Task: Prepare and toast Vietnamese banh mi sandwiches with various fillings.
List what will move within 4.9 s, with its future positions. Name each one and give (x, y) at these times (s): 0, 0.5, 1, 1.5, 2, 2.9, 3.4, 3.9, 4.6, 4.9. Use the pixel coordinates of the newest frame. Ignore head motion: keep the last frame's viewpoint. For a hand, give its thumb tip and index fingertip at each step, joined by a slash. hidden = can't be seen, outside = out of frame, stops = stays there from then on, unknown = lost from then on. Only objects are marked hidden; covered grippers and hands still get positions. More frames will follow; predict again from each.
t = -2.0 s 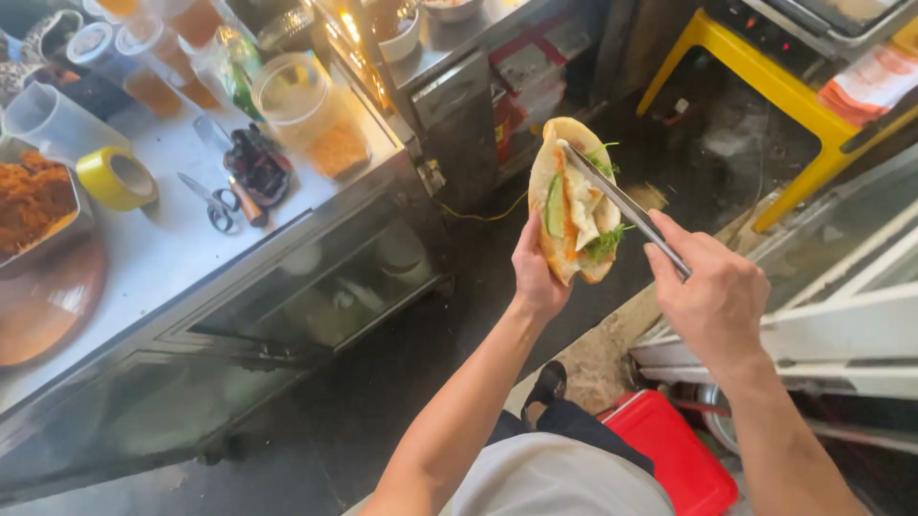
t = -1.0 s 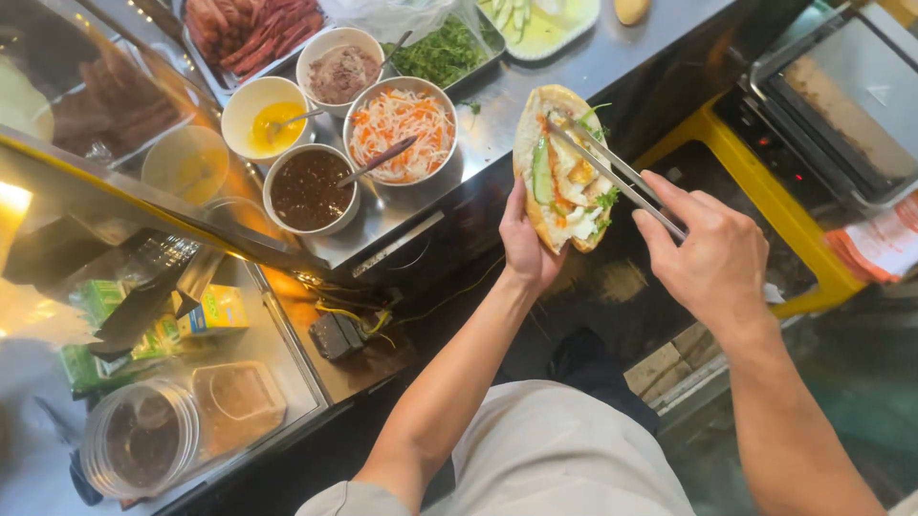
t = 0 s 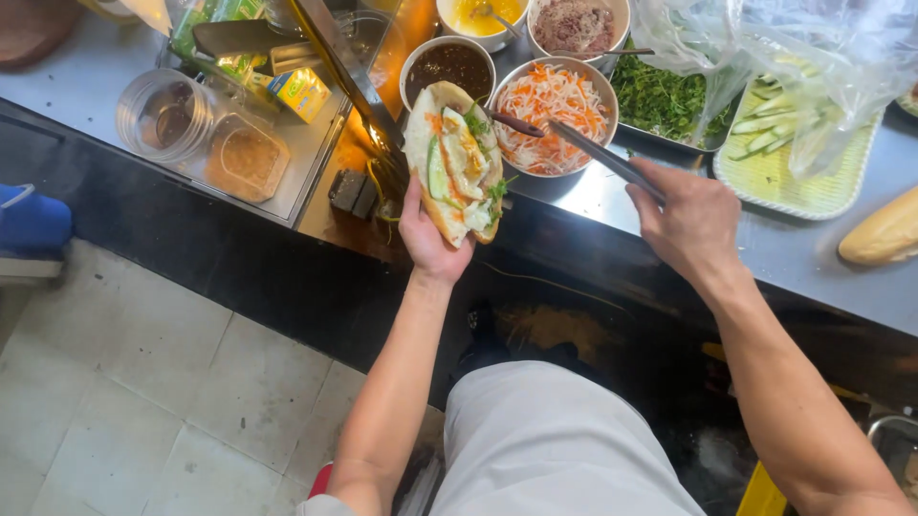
filled banh mi sandwich: (455, 162) (478, 142) (529, 114) (494, 108) (503, 114) (452, 149) (472, 152) (452, 170) (441, 169) (453, 144)
metal tongs: (610, 161) (604, 142) (541, 106) (509, 129) (550, 90) (536, 87) stops
sauce ladle with dark handle: (505, 120) (505, 120) hidden hidden hidden (521, 119) (513, 125) (515, 114) (539, 55) (564, 32)
left hand: (413, 177)/(445, 148) (438, 149)/(470, 125) (483, 128)/(514, 100) (455, 123)/(487, 95) (457, 129)/(494, 102) (408, 163)/(445, 136) (428, 163)/(466, 140) (408, 180)/(443, 157) (400, 182)/(434, 156) (412, 157)/(442, 132)
right hand: (629, 189)/(633, 160) (651, 189)/(661, 162) (612, 169)/(623, 130) (607, 203)/(615, 161) (638, 173)/(659, 133) (566, 130)/(578, 112) (514, 133)/(511, 122) (548, 123)/(575, 85) (564, 46)/(559, 39) (633, 24)/(621, 22)

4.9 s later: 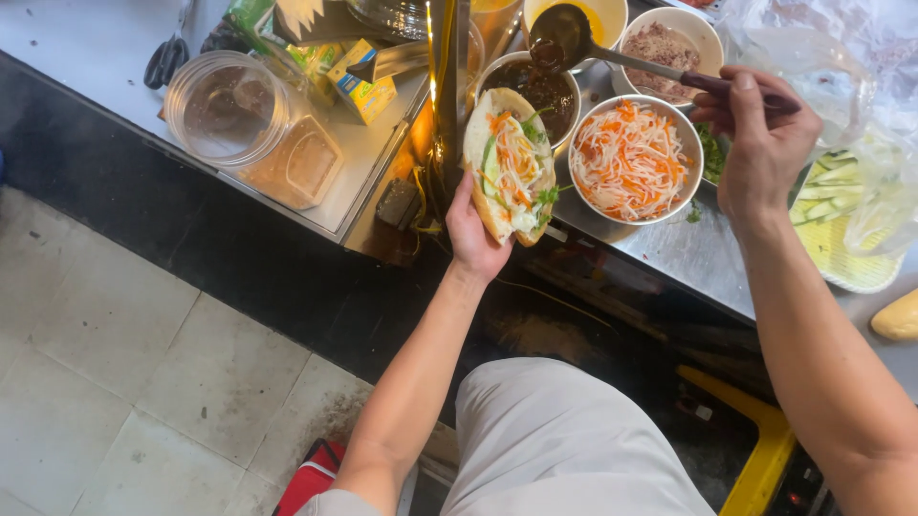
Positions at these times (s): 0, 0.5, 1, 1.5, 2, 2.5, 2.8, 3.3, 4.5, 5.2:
filled banh mi sandwich: (511, 165) (524, 92) (563, 143) (553, 185) (745, 243) outside outside outside hidden hidden
sauce ladle with dark handle: (653, 67) (686, 134) (721, 83) (610, 159) (597, 174) (597, 174) hidden hidden hidden hidden
left hand: (466, 172)/(499, 148) (491, 103)/(522, 78) (507, 148)/(553, 125) (508, 188)/(546, 168) (755, 262)/(747, 225) outside outside outside outside outside
right hand: (742, 80)/(725, 74) (817, 160)/(796, 164) (830, 142)/(806, 136) (640, 200)/(645, 179) (813, 294)/(784, 273) outside outside outside outside outside

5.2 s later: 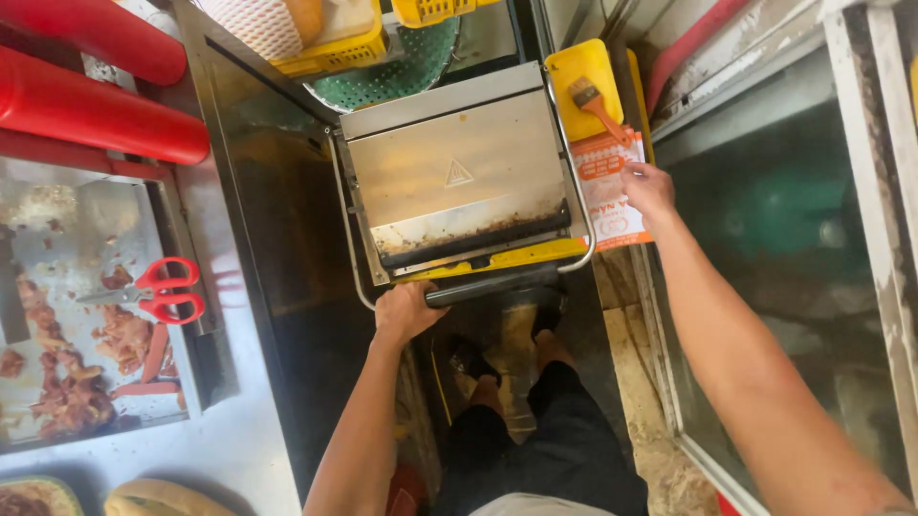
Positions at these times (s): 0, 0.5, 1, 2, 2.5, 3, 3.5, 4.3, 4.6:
steel sandwich press lid with handle: (459, 179) (479, 170) (480, 167) (482, 162) (451, 172) (446, 136) (439, 87) (415, 196) (433, 275)
orange-handled basting brush: (602, 113) (633, 94) (629, 87) (668, 99) (620, 255) (485, 197) (510, 227) (517, 135) (517, 135)
left hand: (450, 306)/(436, 289) (444, 312)/(441, 298) (440, 307)/(439, 295) (458, 291)/(447, 280) (436, 268)/(426, 255) unknown
right hand: (618, 172)/(623, 170) (637, 90)/(636, 90) (631, 78)/(629, 80) (682, 97)/(677, 94) (651, 238)/(637, 249) (466, 206)/(466, 194) (502, 237)/(489, 218) (637, 242)/(634, 215) (747, 420)/(747, 386)

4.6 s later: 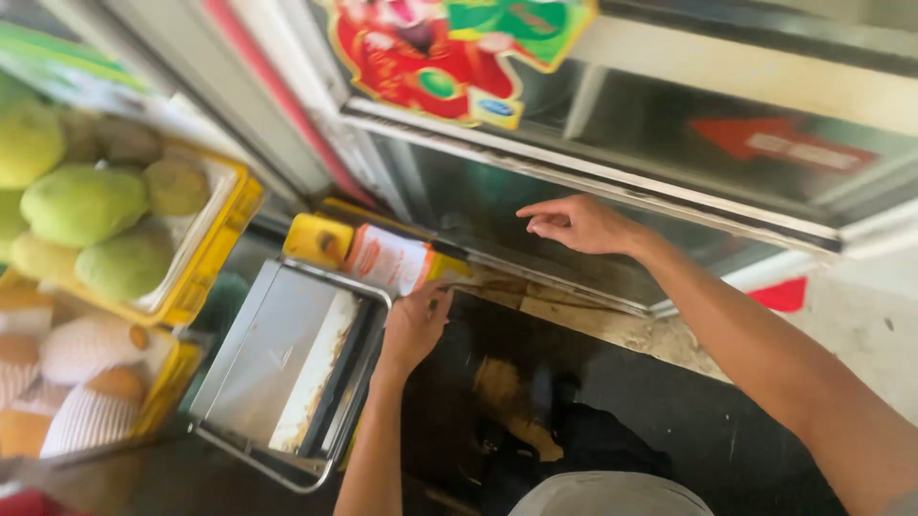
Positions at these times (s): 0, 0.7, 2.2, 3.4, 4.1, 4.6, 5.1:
left hand: (448, 295)/(443, 286) outside outside outside outside outside outside
right hand: (537, 229)/(521, 213) outside outside outside outside outside outside

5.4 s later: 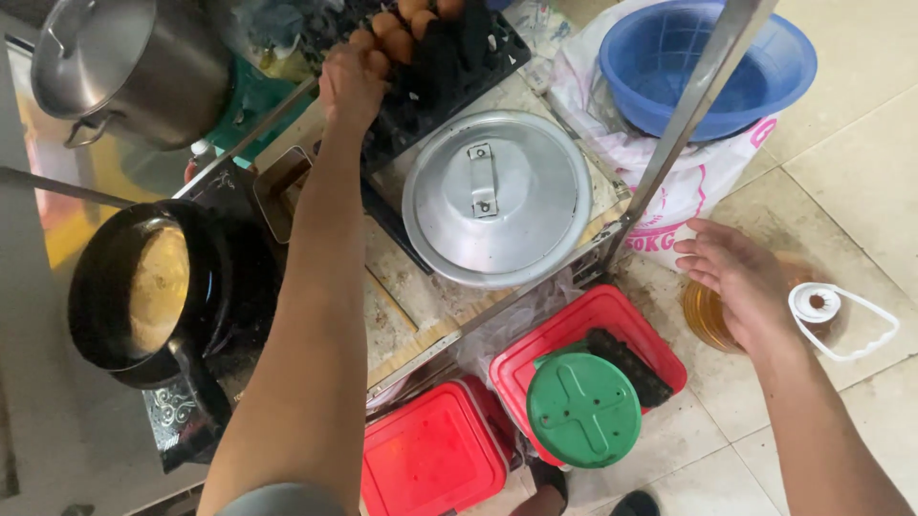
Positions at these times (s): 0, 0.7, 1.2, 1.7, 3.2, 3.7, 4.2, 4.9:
brown egg: (341, 60) (310, 247) outside outside (69, 507) (121, 425) (152, 398) (446, 397)
left hand: (375, 72)/(365, 53) (395, 161)/(377, 148) (465, 513)/(417, 459) outside/(398, 489) (238, 357)/(209, 334) (233, 332)/(232, 329) (240, 328)/(243, 323) (325, 498)/(326, 439)
right hand: (706, 239)/(694, 225) (583, 304)/(571, 279) (470, 513)/(428, 484) (464, 448)/(443, 399) (237, 347)/(224, 334) (241, 323)/(232, 306) (237, 319)/(231, 318) (496, 347)/(492, 307)

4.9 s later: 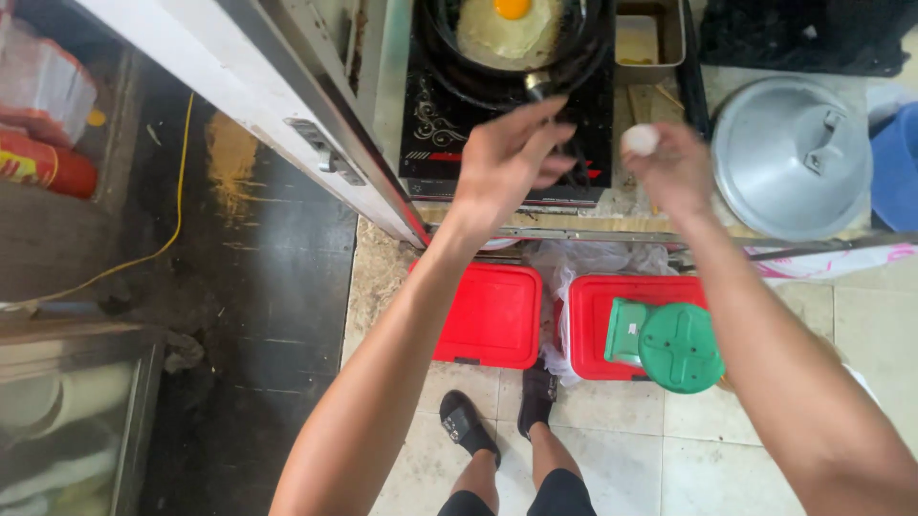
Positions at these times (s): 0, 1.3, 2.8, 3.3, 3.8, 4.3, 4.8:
brown egg: (641, 140) hidden (616, 138) (616, 138) hidden hidden hidden
wooden chopstick: (633, 107) outside (613, 41) (650, 151) stops
black stove knob: (477, 168) (477, 168) (477, 168) (477, 168) (477, 168) (479, 255) hidden
left hand: (552, 128)/(554, 93) (516, 211)/(524, 189) (503, 226)/(509, 205) (463, 307)/(470, 286) (276, 396)/(312, 390) (156, 466)/(197, 448) outside/(21, 456)
right hand: (629, 151)/(651, 122) outside (678, 66)/(668, 57) (657, 192)/(660, 159) (523, 250)/(521, 246) (536, 209)/(530, 220) (391, 254)/(384, 257)

